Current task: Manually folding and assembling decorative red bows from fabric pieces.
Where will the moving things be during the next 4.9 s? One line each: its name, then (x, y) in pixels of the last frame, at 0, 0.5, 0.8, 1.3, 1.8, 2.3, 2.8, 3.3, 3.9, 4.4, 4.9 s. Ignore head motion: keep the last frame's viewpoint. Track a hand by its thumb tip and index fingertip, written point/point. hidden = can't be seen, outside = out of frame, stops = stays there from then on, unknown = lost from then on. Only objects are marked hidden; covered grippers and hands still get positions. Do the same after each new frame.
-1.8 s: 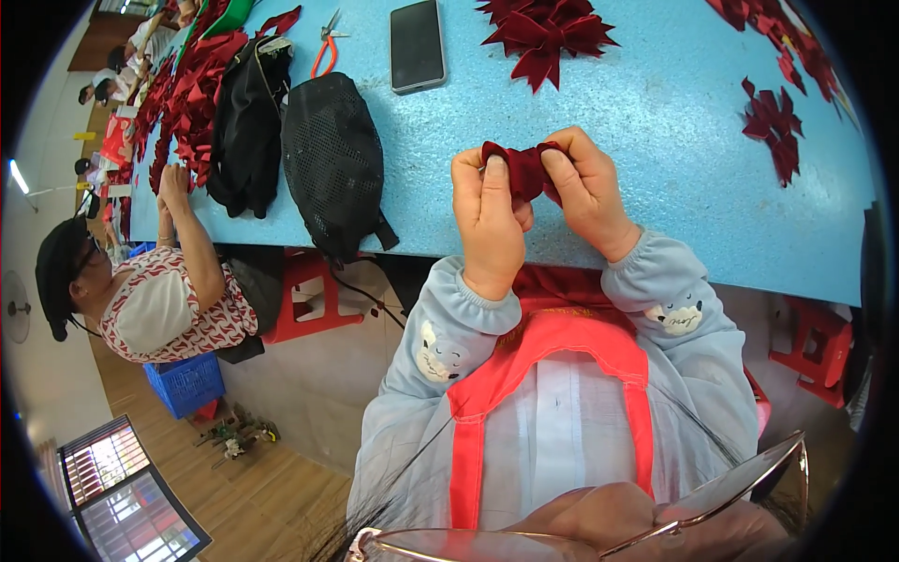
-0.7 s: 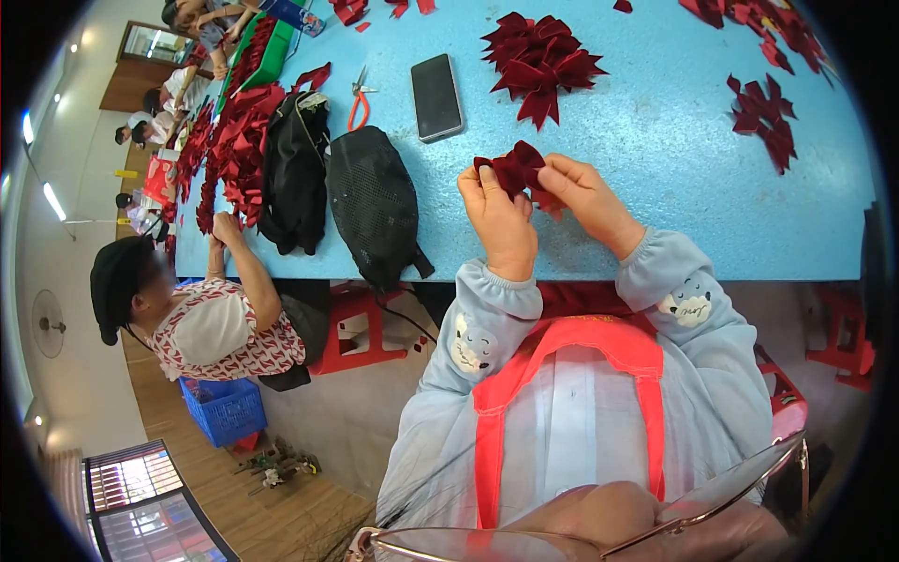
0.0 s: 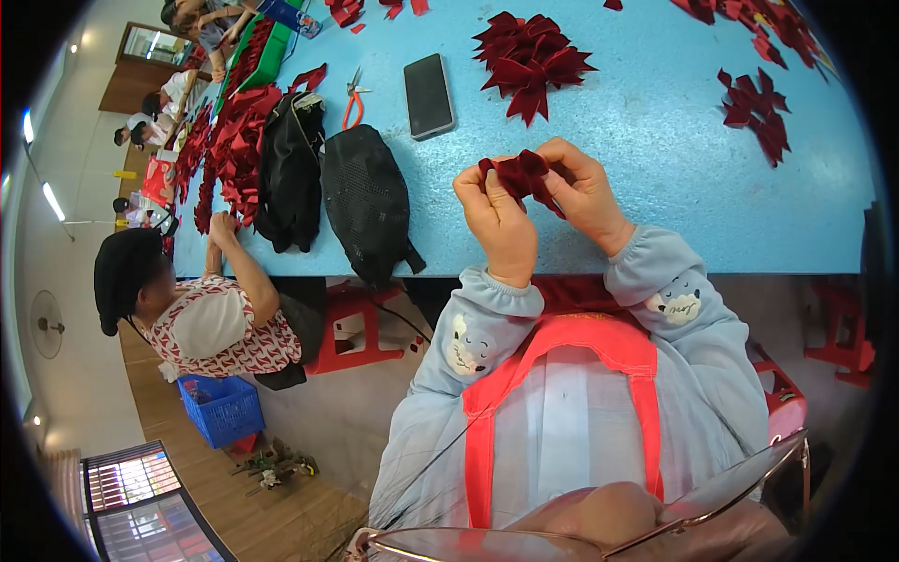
dark red velvet bow: (521, 176) (531, 179) (530, 181) (520, 180) (534, 193) (532, 195) (522, 205) (522, 189) (528, 187) (539, 193) (524, 184)
left hand: (496, 172)/(499, 170) (527, 180)/(522, 170) (526, 184)/(522, 174) (518, 180)/(507, 172) (506, 194)/(508, 195) (509, 202)/(501, 196) (524, 226)/(526, 217) (518, 198)/(508, 185) (512, 192)/(503, 189) (524, 199)/(515, 198) (502, 191)/(500, 191)
right hand: (542, 173)/(532, 164) (542, 171)/(535, 172) (545, 171)/(539, 170) (541, 163)/(534, 161) (556, 172)/(553, 167) (555, 181)/(552, 173) (544, 185)/(540, 182) (541, 180)/(543, 168) (539, 164)/(537, 172) (550, 160)/(545, 167) (545, 164)/(545, 161)

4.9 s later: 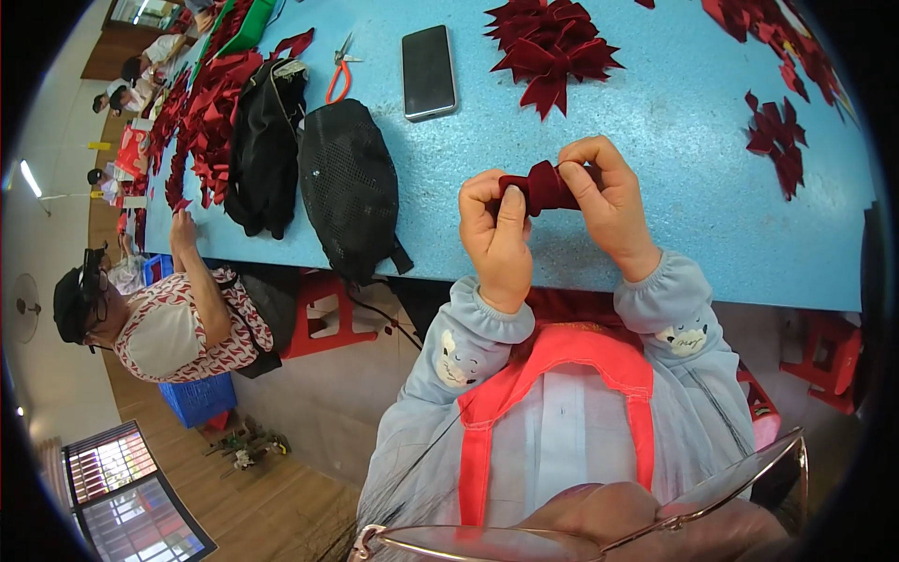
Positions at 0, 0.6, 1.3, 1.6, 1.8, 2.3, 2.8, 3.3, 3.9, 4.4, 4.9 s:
dark red velvet bow: (544, 188) (537, 201) (550, 192) (544, 192) (547, 201) (542, 203) (533, 210) (541, 209) (549, 200) (560, 198) (547, 189)
left hand: (517, 194)/(514, 194) (522, 196)/(517, 191) (521, 187)/(517, 181) (521, 187)/(521, 179) (523, 196)/(525, 189) (514, 203)/(511, 202) (503, 197)/(497, 188) (511, 181)/(520, 186) (529, 184)/(517, 181) (549, 196)/(542, 188) (538, 190)/(533, 185)
right hand: (571, 169)/(570, 165) (560, 189)/(561, 185) (567, 184)/(560, 170) (561, 169)/(552, 151) (568, 182)/(558, 167) (568, 182)/(566, 180) (554, 185)/(550, 183) (557, 181)/(551, 175) (558, 173)/(554, 172) (568, 176)/(565, 172) (556, 172)/(550, 170)

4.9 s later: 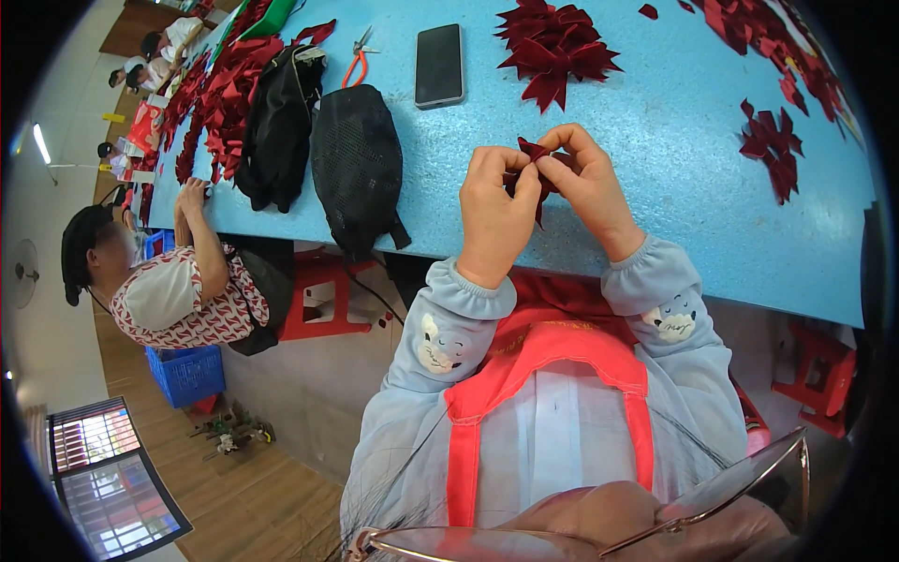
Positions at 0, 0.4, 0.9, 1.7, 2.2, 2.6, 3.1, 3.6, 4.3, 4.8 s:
dark red velvet bow: (541, 169) (537, 170) (542, 163) (545, 166) (551, 164) (565, 151) (570, 155) (565, 154) (559, 151) (556, 156)
left hand: (532, 168)/(528, 164) (533, 175)/(528, 167) (537, 177)/(533, 166) (541, 181)/(540, 170) (501, 168)/(503, 161) (529, 176)/(523, 167) (538, 179)/(531, 166) (559, 170)/(552, 157) (550, 160)/(545, 152) (543, 159)/(540, 137)
right hand: (550, 153)/(544, 151) (546, 168)/(534, 154) (551, 156)/(540, 144) (555, 157)/(536, 144) (577, 133)/(563, 125) (588, 123)/(575, 115) (593, 121)/(581, 118) (584, 129)/(571, 122) (584, 139)/(572, 130) (580, 136)/(569, 128)

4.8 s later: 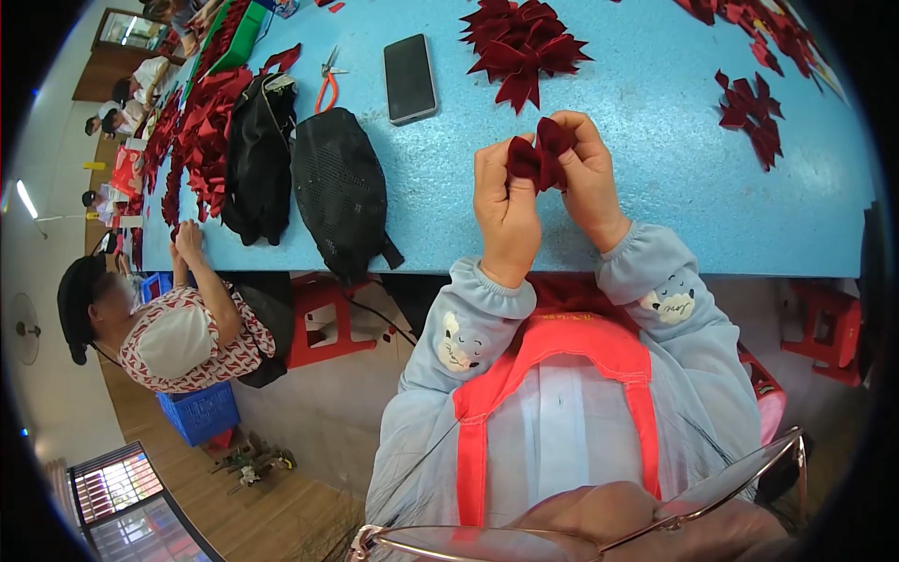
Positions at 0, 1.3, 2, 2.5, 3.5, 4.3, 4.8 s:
dark red velvet bow: (539, 159) (539, 162) (540, 171) (535, 176) (558, 205) (569, 219) (567, 227)
left hand: (528, 164)/(521, 142) (527, 170)/(512, 170) (529, 173)/(516, 173) (508, 173)/(499, 169) (538, 205)/(537, 182) (550, 242)/(545, 214) (584, 223)/(562, 202)
right hand: (561, 135)/(549, 128) (558, 141)/(552, 142) (547, 153)/(552, 145) (554, 150)/(545, 140) (563, 182)/(560, 168) (567, 223)/(594, 191) (555, 210)/(583, 184)

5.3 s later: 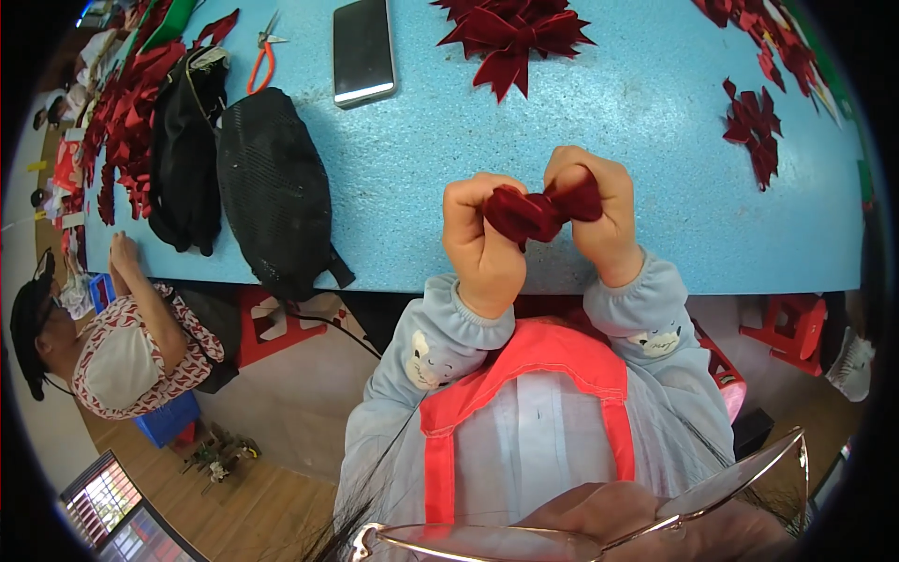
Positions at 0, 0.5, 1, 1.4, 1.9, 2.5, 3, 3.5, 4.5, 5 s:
dark red velvet bow: (545, 211) (528, 182) (533, 177) (525, 171) (529, 175) (532, 172) (531, 169) (535, 173) (521, 167) (529, 160)
left hand: (512, 207)/(505, 192) (505, 169)/(524, 168) (498, 167)/(519, 171) (494, 156)/(521, 153) (501, 155)/(519, 161) (498, 159)/(512, 167) (496, 156)/(509, 163) (532, 197)/(530, 177) (529, 185)/(522, 166) (500, 175)/(496, 150)
right hand: (551, 176)/(560, 191) (557, 152)/(567, 164) (561, 141)/(553, 144) (543, 137)/(535, 139) (549, 141)/(542, 148) (552, 136)/(547, 158) (552, 123)/(538, 158) (562, 137)/(542, 163) (545, 124)/(533, 151) (549, 119)/(545, 152)

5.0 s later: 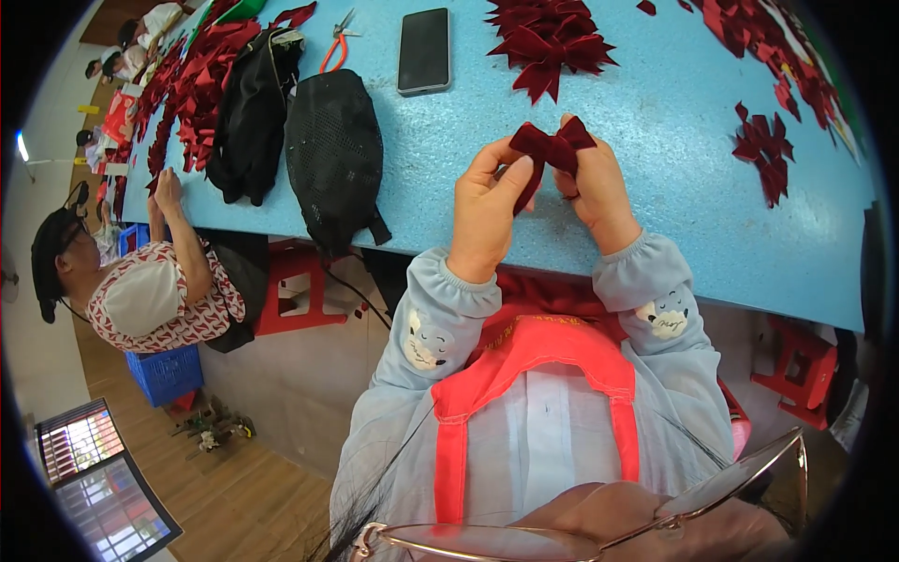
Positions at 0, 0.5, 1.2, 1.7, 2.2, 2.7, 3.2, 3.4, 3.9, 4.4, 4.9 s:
dark red velvet bow: (552, 149) (553, 153) (543, 163) (541, 165) (542, 172) (532, 166) (539, 160) (545, 154) (536, 141) (541, 154) (547, 161)
left hand: (526, 154)/(525, 137) (533, 163)/(535, 150) (533, 174)/(524, 155) (525, 166)/(528, 149) (529, 172)/(530, 166) (507, 156)/(513, 160) (508, 148)/(525, 159) (513, 142)/(528, 152) (504, 132)/(518, 138) (507, 139)/(519, 141) (523, 145)/(533, 145)
right hand: (571, 119)/(566, 146) (562, 123)/(558, 154) (547, 138)/(540, 153) (556, 140)/(544, 139) (555, 142)/(544, 144) (553, 140)/(548, 151) (566, 138)/(559, 143) (569, 128)/(563, 133) (565, 119)/(551, 115) (559, 121)/(547, 123) (555, 128)/(542, 128)

